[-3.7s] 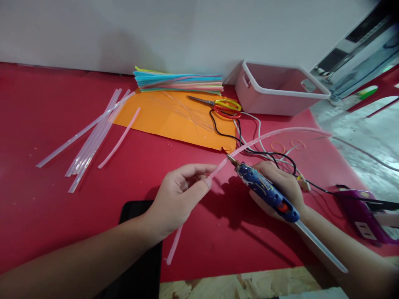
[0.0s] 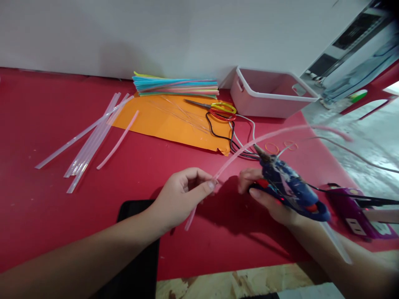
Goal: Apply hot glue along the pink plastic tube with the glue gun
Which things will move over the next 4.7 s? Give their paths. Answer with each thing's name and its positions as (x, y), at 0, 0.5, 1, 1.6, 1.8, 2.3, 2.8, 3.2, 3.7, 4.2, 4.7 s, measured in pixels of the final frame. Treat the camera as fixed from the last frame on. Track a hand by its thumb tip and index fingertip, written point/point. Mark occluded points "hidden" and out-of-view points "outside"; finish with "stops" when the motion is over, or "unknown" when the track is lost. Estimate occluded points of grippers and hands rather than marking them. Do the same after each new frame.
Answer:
blue hot glue gun: (268, 201) (259, 203) (260, 203) (263, 205) (261, 204) (262, 202) (263, 203) (264, 200) (263, 201) (259, 203) (264, 197)
long pink tube with pipe cleaner: (246, 146) (252, 140) (253, 143) (253, 145) (253, 145) (253, 144) (253, 144) (246, 139) (253, 142) (254, 143) (249, 141)

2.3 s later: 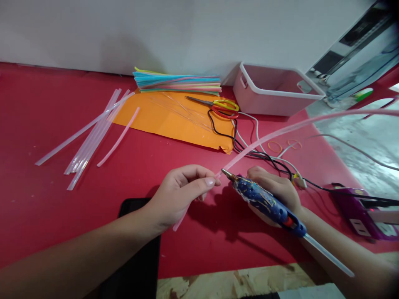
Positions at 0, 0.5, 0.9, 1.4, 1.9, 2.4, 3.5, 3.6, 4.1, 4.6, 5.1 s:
blue hot glue gun: (266, 202) (266, 202) (267, 199) (266, 200) (262, 202) (267, 197) (268, 196) (262, 193) (232, 185) (254, 174) (287, 158)
long pink tube with pipe cleaner: (258, 142) (258, 142) (251, 137) (259, 140) (259, 140) (254, 139) (220, 139) (218, 143) (225, 147) (231, 119) (257, 164)
left hand: (219, 182)/(214, 186) (220, 182)/(215, 185) (219, 182)/(215, 185) (219, 183)/(217, 185) (219, 183)/(217, 184) (218, 181)/(216, 184) (204, 169)/(198, 179) (201, 170)/(197, 181) (203, 176)/(198, 187) (213, 174)/(207, 187) (222, 196)/(220, 209)
right hand: (246, 197)/(243, 197) (244, 198)/(243, 196) (245, 197)/(243, 196) (244, 197)/(241, 194) (243, 197)/(240, 197) (245, 194)/(245, 192) (255, 184)/(247, 187) (252, 184)/(246, 186) (254, 192)/(233, 177) unknown

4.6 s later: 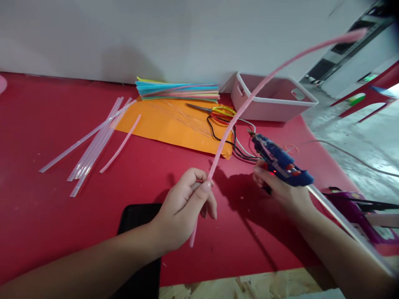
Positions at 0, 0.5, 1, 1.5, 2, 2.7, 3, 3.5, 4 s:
blue hot glue gun: (254, 179) (284, 163) (288, 165) (289, 170) (288, 172) (288, 173) (303, 167) (277, 198) (277, 200)
long pink tube with pipe cleaner: (229, 127) (256, 169) (256, 174) (249, 182) (246, 184) (246, 180) (219, 161) (231, 159) (233, 160)
left hand: (213, 180)/(208, 192) (223, 201)/(221, 214) (225, 209)/(222, 219) (236, 207)/(232, 206) (229, 208)/(229, 211) (233, 210)/(232, 212) (221, 190)/(209, 194) (221, 198)/(211, 203) (222, 200)/(213, 208)

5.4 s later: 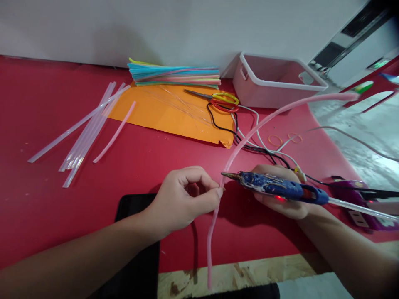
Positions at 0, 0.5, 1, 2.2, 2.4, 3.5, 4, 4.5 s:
blue hot glue gun: (278, 187) (284, 185) hidden (280, 174) (279, 172) (275, 176) (278, 174) (285, 185)
long pink tube with pipe cleaner: (236, 152) (210, 137) (187, 143) (219, 142) (226, 144) (199, 133) (208, 122) (221, 105)
left hand: (222, 193)/(212, 202) (214, 170)/(206, 178) (217, 167)/(207, 171) (233, 183)/(223, 187) (240, 190)/(228, 189) (233, 176)/(218, 175) (244, 187)/(223, 186) (224, 179)/(211, 180)

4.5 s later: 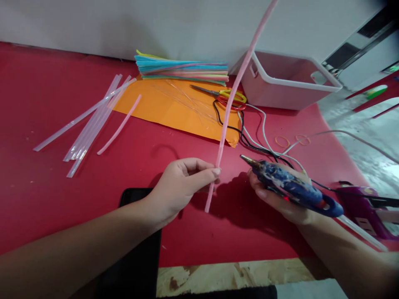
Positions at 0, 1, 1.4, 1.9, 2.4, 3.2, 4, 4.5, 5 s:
blue hot glue gun: (292, 187) (268, 195) (268, 196) (267, 195) (268, 196) (269, 195) (273, 196) (275, 195) (276, 195)
long pink tube with pipe cleaner: (231, 100) (260, 111) (262, 117) (266, 124) (264, 117) (268, 120) (272, 127) (276, 133) (275, 129)
left hand: (230, 177)/(216, 177) (222, 177)/(211, 187) (223, 177)/(211, 186) (223, 178)/(211, 187) (222, 177)/(211, 185) (224, 176)/(214, 181) (226, 177)/(212, 181) (228, 179)/(217, 182) (228, 178)/(215, 180)
right hand: (251, 187)/(256, 186) (247, 194)/(247, 190) (246, 193)/(245, 190) (247, 195)/(245, 189) (248, 194)/(244, 189) (246, 196)/(246, 189) stops

